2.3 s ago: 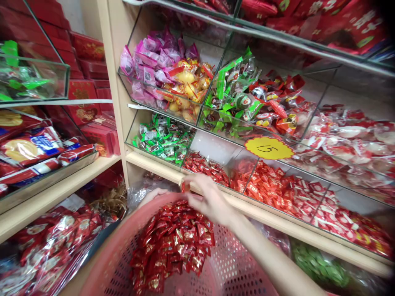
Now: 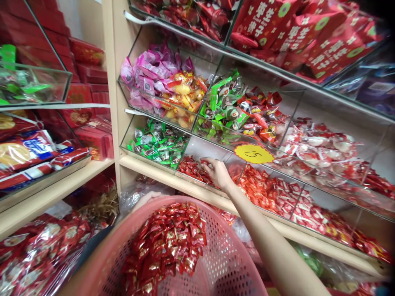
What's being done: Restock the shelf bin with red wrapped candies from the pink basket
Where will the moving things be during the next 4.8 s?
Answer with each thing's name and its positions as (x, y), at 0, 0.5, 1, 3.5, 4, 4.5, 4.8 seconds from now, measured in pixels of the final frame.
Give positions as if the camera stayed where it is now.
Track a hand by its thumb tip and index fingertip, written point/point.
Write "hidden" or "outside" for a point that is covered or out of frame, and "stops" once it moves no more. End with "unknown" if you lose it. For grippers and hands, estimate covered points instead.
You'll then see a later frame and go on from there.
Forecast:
right hand: (201, 166)/(196, 163) (180, 239)/(166, 226) (175, 233)/(166, 237) (213, 169)/(210, 168) (169, 233)/(164, 226) (170, 234)/(167, 231) (170, 231)/(169, 227)

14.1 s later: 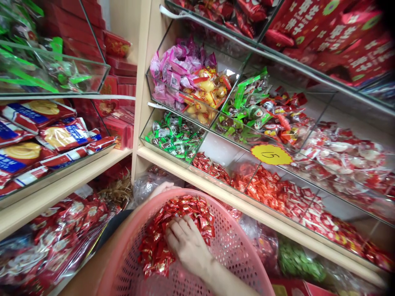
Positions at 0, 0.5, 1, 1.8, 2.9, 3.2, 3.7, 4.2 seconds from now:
pink plastic basket: hidden hidden (184, 251) (183, 252) (184, 247) (183, 241) (184, 243) (182, 244)
right hand: (165, 235)/(162, 232) (209, 168)/(208, 167) (200, 168)/(205, 169) (162, 231)/(166, 227) (187, 184)/(187, 182) (201, 167)/(204, 168) (204, 171)/(205, 172) (218, 163)/(216, 162)

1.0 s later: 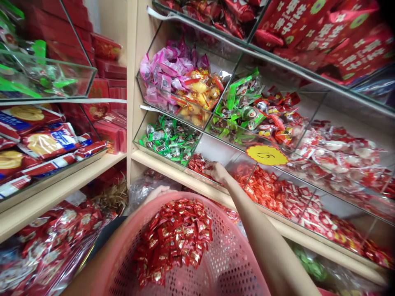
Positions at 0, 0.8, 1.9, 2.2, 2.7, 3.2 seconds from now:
pink plastic basket: (181, 257) (180, 259) (181, 254) (180, 247) (181, 249) (179, 250)
left hand: (170, 188)/(181, 193) (172, 190)/(181, 202) (171, 187)/(175, 191) (170, 187)/(179, 192) stops
right hand: (196, 170)/(202, 171) (158, 238)/(162, 233) (183, 188)/(183, 185) (198, 169)/(201, 170) (201, 173)/(202, 174) (214, 164)/(212, 163)

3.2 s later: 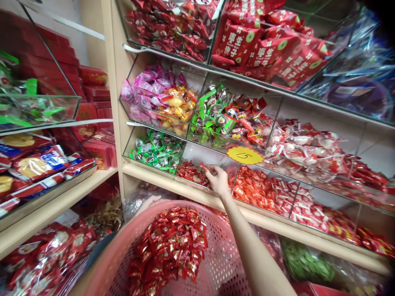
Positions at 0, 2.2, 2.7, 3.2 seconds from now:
pink plastic basket: (174, 262) hidden hidden (177, 270)
small bunch of red wrapped candies: hidden hidden (214, 179) (182, 211)
right hand: (204, 171)/(203, 170) (216, 188)/(206, 186) (212, 183)/(206, 179) (186, 214)/(176, 209)

